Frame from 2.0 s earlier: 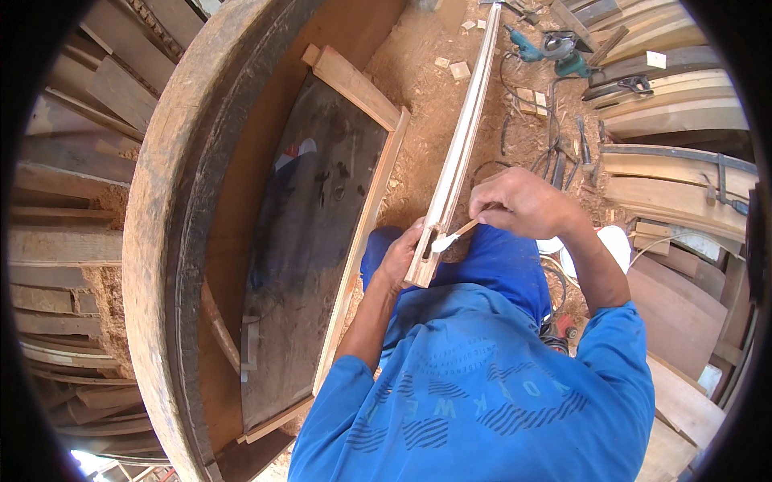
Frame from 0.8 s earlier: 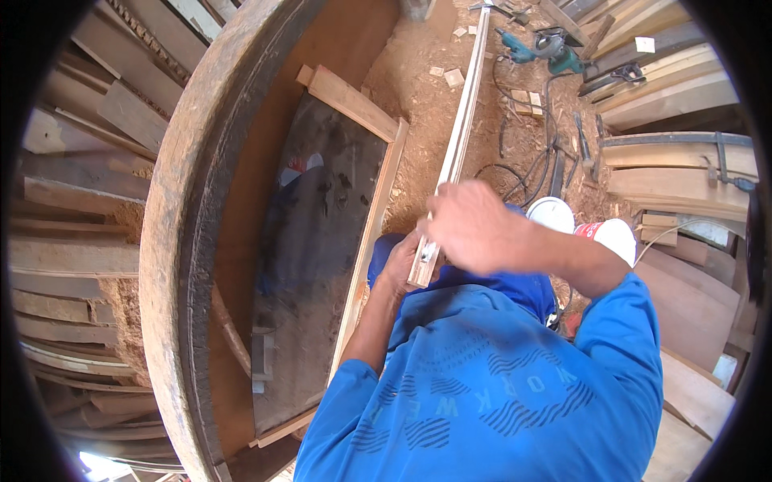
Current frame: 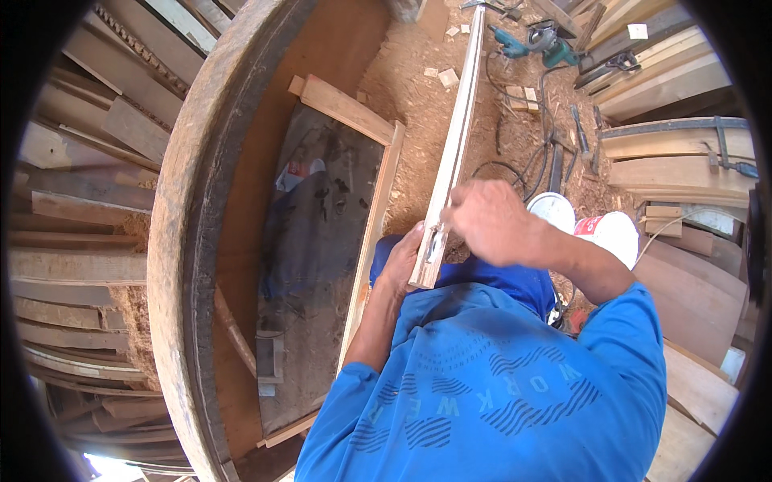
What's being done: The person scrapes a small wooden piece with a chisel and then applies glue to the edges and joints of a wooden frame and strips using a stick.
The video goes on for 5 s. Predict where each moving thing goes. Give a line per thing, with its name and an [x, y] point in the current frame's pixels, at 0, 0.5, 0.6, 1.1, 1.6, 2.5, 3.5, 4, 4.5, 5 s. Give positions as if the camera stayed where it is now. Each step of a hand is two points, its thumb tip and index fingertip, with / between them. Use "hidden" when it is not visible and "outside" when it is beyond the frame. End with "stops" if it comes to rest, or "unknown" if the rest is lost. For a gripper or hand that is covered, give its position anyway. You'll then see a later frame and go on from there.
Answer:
thin wooden glue stick: [442, 231] [519, 210] [573, 192] [610, 253] [608, 246] [456, 243] [449, 237] [460, 241] [466, 231] [462, 258]
left hand: [421, 226]/[440, 227] [420, 225]/[440, 240] [419, 225]/[441, 242] [412, 234]/[437, 245] [412, 232]/[444, 230] [424, 230]/[446, 244] [431, 234]/[455, 243] [426, 231]/[448, 248] [421, 231]/[449, 241] [423, 231]/[450, 240]
right hand: [462, 236]/[458, 227] [557, 213]/[549, 206] [600, 212]/[593, 203] [617, 257]/[616, 253] [612, 253]/[611, 248] [487, 232]/[478, 226] [464, 229]/[469, 225] [487, 230]/[484, 226] [494, 243]/[489, 237] [487, 261]/[482, 258]

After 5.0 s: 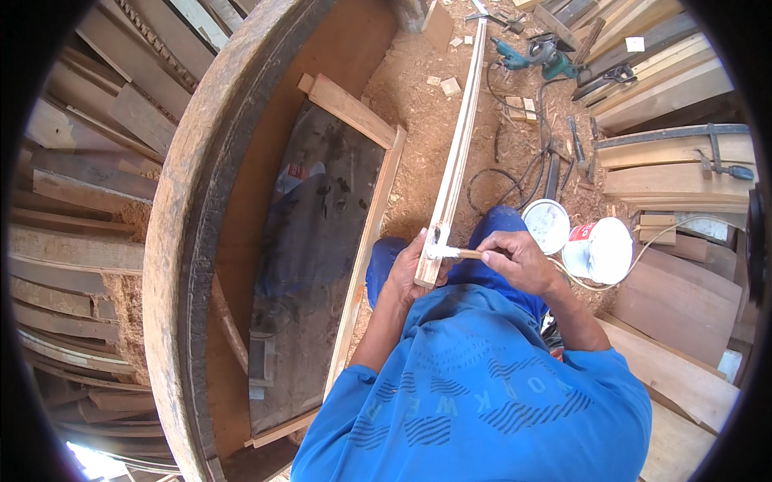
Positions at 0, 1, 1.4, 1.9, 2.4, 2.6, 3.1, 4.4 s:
long grooved wooden strip with a mortise: [458, 151] [461, 152] [464, 151] [465, 153] [431, 167] [429, 171] [430, 169] [433, 165]
thin wooden glue stick: [460, 253] [466, 232] [472, 243] [463, 234] [404, 263] [390, 266] hidden [415, 249]
left hand: [421, 228]/[448, 237] [422, 228]/[447, 241] [427, 230]/[451, 240] [432, 229]/[451, 232] [363, 275]/[394, 267] [363, 281]/[392, 275] [371, 272]/[393, 267] [371, 273]/[400, 271]
right hand: [485, 257]/[480, 254] [490, 237]/[489, 233] [497, 248]/[499, 245] [480, 238]/[482, 235] [434, 252]/[430, 248] [409, 259]/[406, 253] [403, 280]/[394, 275] [444, 260]/[439, 252]

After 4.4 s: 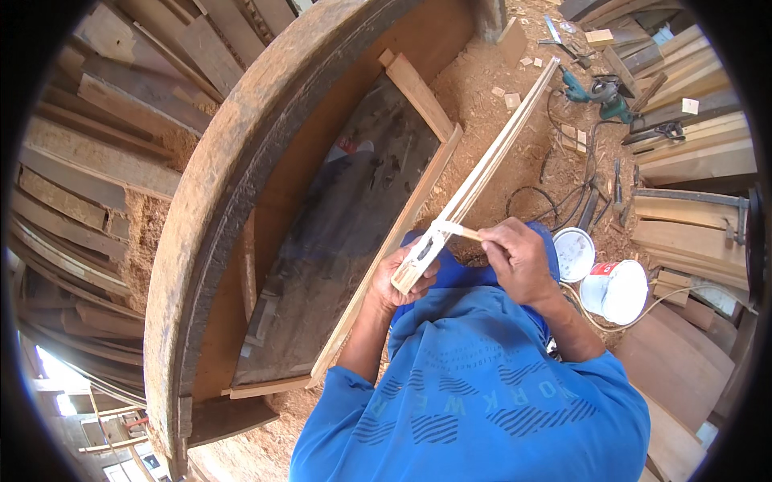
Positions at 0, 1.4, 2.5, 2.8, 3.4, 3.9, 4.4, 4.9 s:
long grooved wooden strip with a mortise: [492, 161] [492, 162] [489, 190] [465, 120] [290, 157] [249, 158] [216, 120] [210, 133]
thin wooden glue stick: [461, 231] [452, 257] [521, 165] [496, 95] [371, 15] outside [180, 363] [159, 323]
left hand: [408, 247]/[437, 252] [413, 243]/[434, 245] [380, 301]/[408, 295] [339, 309]/[370, 281] [223, 351]/[252, 278] [278, 333]/[225, 308] [238, 340]/[190, 296] [244, 340]/[191, 294]
right hand: [485, 249]/[482, 240] [474, 267]/[469, 259] [497, 169]/[491, 173] [469, 118]/[461, 116] [347, 22]/[340, 30] [390, 25]/[401, 46] [213, 395]/[145, 324] [189, 318]/[171, 304]

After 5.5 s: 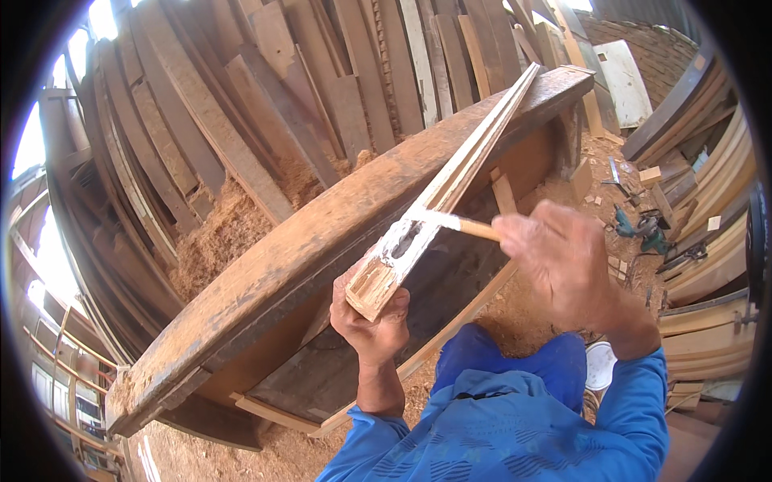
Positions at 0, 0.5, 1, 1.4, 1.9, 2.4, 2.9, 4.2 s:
long grooved wooden strip with a mortise: [472, 157] [484, 166] [479, 165] [475, 165] [459, 183] [478, 167] [471, 170] [420, 159]
thin wooden glue stick: [467, 225] [481, 227] [479, 237] [472, 245] [448, 228] [437, 262] [476, 243] [497, 188]
left hand: [405, 293]/[362, 259] [436, 300]/[398, 263] [421, 302]/[380, 263] [417, 301]/[377, 264] [424, 297]/[387, 263] [421, 296]/[385, 260] [416, 296]/[376, 262] [337, 260]/[307, 243]
right hand: [508, 241]/[512, 228] [509, 205]/[519, 207] [515, 247]/[505, 230] [512, 247]/[508, 233] [492, 226]/[503, 213] [482, 238]/[502, 227] [517, 255]/[518, 245] [540, 176]/[552, 185]

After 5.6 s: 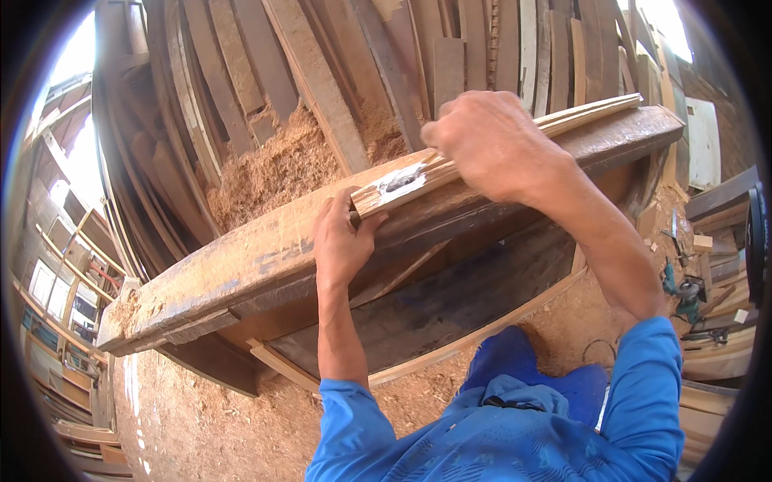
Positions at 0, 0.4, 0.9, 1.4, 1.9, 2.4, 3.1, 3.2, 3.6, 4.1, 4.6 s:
long grooved wooden strip with a mortise: [464, 157] [471, 157] [482, 123] [538, 116] stops
thin wooden glue stick: [431, 160] [443, 155] [700, 280] hidden hidden hidden [624, 447] [625, 452] [617, 443] [618, 456] [648, 431]
wooden frame with dark glass pane: [444, 304] [444, 304] [444, 304] [444, 304] [444, 304] [452, 288] [439, 274] [445, 267] [451, 271] [457, 280] [458, 294]
left hand: [380, 216]/[360, 192] [383, 211]/[363, 191] [354, 196]/[319, 177] [518, 267]/[512, 253] [480, 270]/[473, 235] [479, 259]/[468, 245] [461, 257]/[447, 237] [465, 254]/[451, 235] [470, 258]/[458, 237] [477, 263]/[468, 242] [488, 277]/[477, 263]
right hand: [458, 148]/[452, 146] [474, 146]/[466, 142] [706, 299]/[705, 292] [645, 463]/[646, 464] [625, 461]/[624, 461] [624, 459]/[622, 460] [622, 458]/[621, 455] [624, 461]/[623, 458] [617, 450]/[616, 447] [619, 465]/[617, 462] [650, 445]/[647, 443]

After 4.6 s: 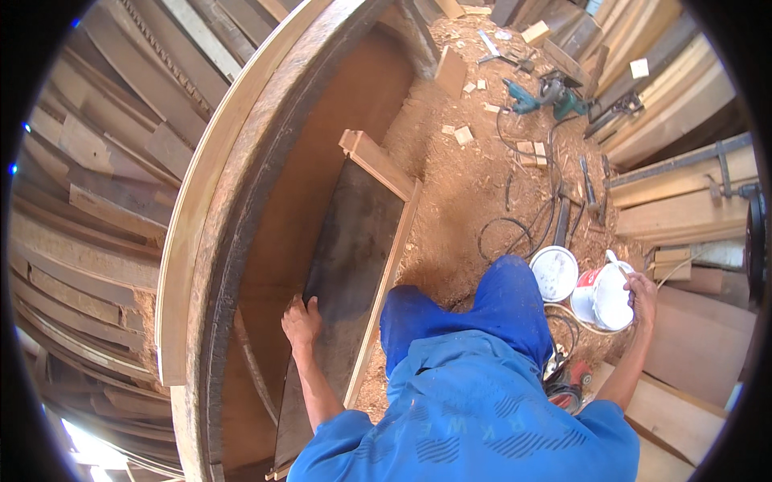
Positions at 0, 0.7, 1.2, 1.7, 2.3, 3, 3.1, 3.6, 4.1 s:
thin wooden glue stick: [618, 265] [379, 131] [370, 137] [368, 134] [367, 137] [370, 119] [374, 128] [376, 121] [371, 132]
wooden frame with dark glass pane: [340, 295] [365, 293] [364, 303] [364, 298] [357, 283] stops
left hand: [312, 300]/[298, 295] [323, 306]/[309, 309] [322, 316]/[312, 318] [322, 313]/[310, 312] [359, 189]/[341, 166] [361, 184]/[355, 171] [362, 184]/[356, 171] [360, 189]/[358, 171] [358, 190]/[357, 173]
right hand: [632, 278]/[628, 276] [396, 115]/[393, 116] [381, 117]/[379, 122] [375, 113]/[376, 113] [382, 116]/[383, 118] [388, 108]/[388, 114] [390, 115]/[389, 119] [395, 110]/[393, 109] [389, 116]/[391, 117]

